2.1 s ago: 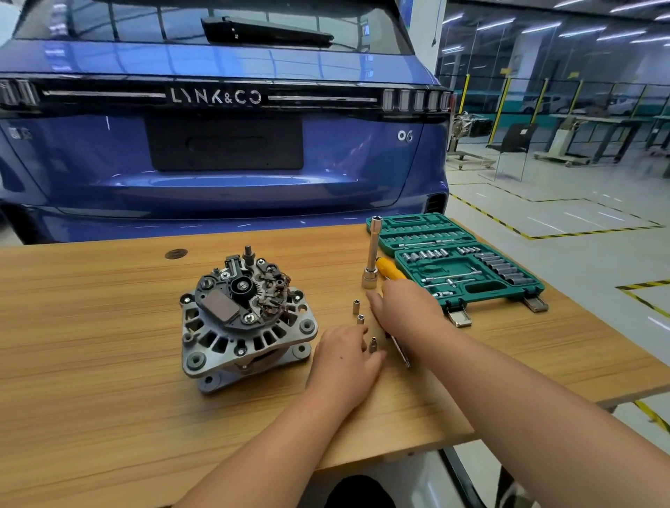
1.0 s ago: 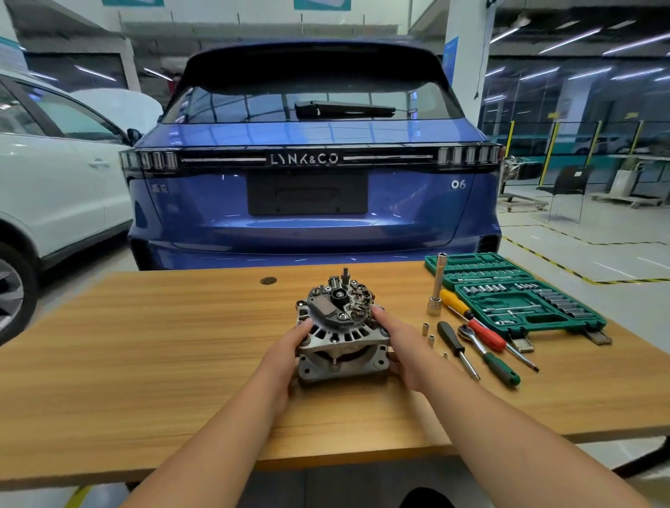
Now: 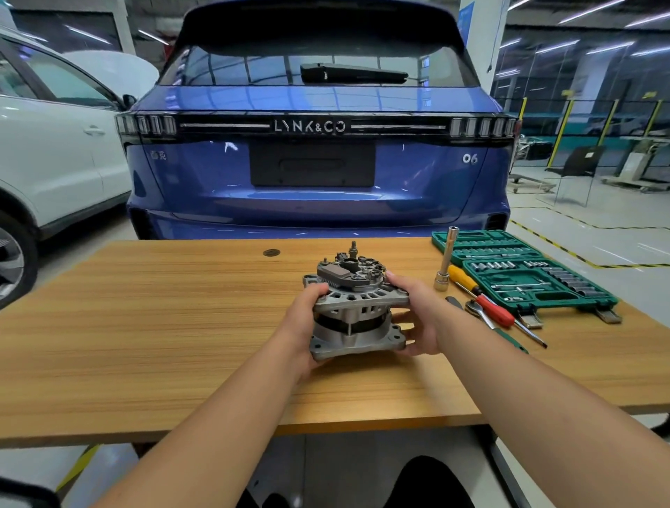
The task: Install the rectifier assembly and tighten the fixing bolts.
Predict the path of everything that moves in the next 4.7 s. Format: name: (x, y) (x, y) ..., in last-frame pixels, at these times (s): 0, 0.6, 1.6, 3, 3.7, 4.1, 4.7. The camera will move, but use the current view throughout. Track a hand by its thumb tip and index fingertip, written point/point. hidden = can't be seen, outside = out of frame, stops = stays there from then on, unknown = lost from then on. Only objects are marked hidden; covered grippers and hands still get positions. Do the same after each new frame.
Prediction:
silver metal alternator: (354, 306) (362, 306) (345, 298) (356, 298) (342, 297) (318, 292) (322, 290)
left hand: (332, 289)/(347, 305) (346, 286)/(334, 299) (308, 272)/(328, 272) (337, 270)/(321, 261) (310, 254)/(318, 276) (279, 251)/(296, 290) (283, 253)/(291, 270)
right hand: (381, 275)/(380, 305) (390, 278)/(385, 303) (369, 265)/(371, 282) (384, 268)/(379, 283) (367, 252)/(374, 284) (328, 225)/(333, 264) (340, 227)/(348, 257)

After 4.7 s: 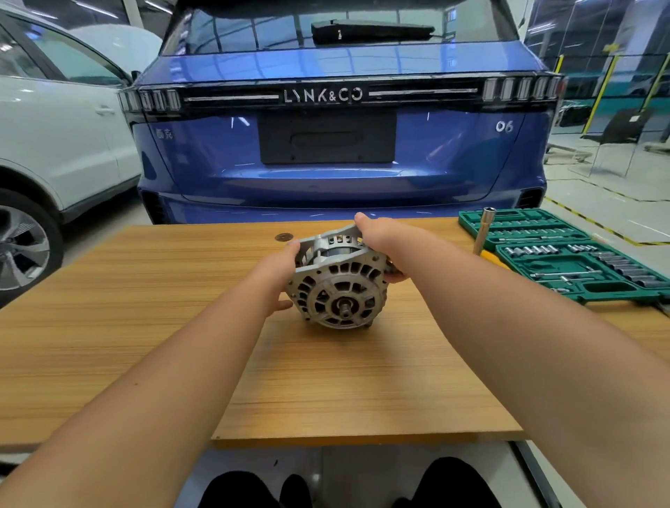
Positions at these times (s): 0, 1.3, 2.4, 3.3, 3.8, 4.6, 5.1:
silver metal alternator: (338, 281) (322, 294) (326, 306) (324, 299) (329, 295) (363, 280) (367, 281)
left hand: (294, 242)/(303, 260) (317, 241)/(325, 228) (296, 227)/(302, 260) (330, 324)/(280, 272) (324, 341)/(278, 267) (347, 287)/(322, 247) (343, 260)/(311, 248)
right hand: (358, 211)/(367, 245) (332, 221)/(343, 242) (339, 248)/(335, 243) (335, 241)/(339, 258) (289, 264)/(290, 248) (387, 224)/(369, 203) (337, 246)/(347, 229)

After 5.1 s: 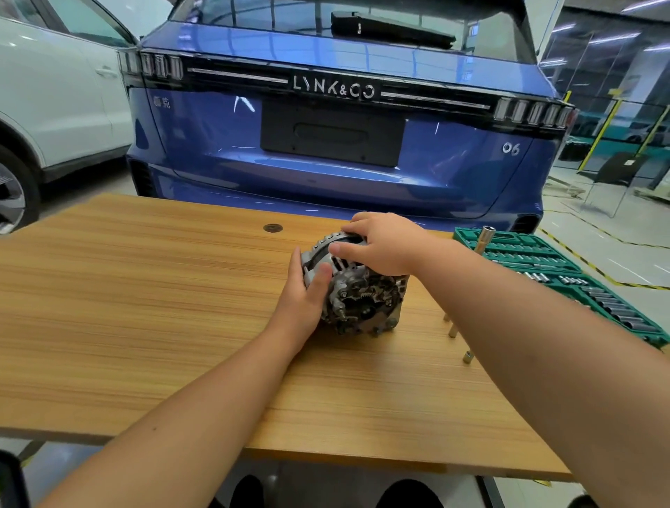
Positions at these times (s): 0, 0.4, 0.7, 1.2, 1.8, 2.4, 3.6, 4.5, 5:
silver metal alternator: (354, 285) (380, 272) (400, 267) (397, 271) (333, 301) (336, 303) (336, 285) (339, 325) (340, 325)
left hand: (331, 259)/(299, 243) (363, 235)/(334, 219) (391, 232)/(375, 213) (381, 239)/(383, 228) (356, 243)/(341, 266) (302, 232)/(321, 252) (306, 244)/(311, 267) (302, 279)/(310, 302) (302, 281)/(309, 304)
right hand: (327, 243)/(340, 227) (367, 221)/(375, 216) (412, 214)/(412, 215) (421, 221)/(417, 241) (379, 260)/(367, 287) (378, 267)/(363, 267) (371, 246)/(367, 276) (385, 279)/(383, 311) (388, 282)/(384, 316)

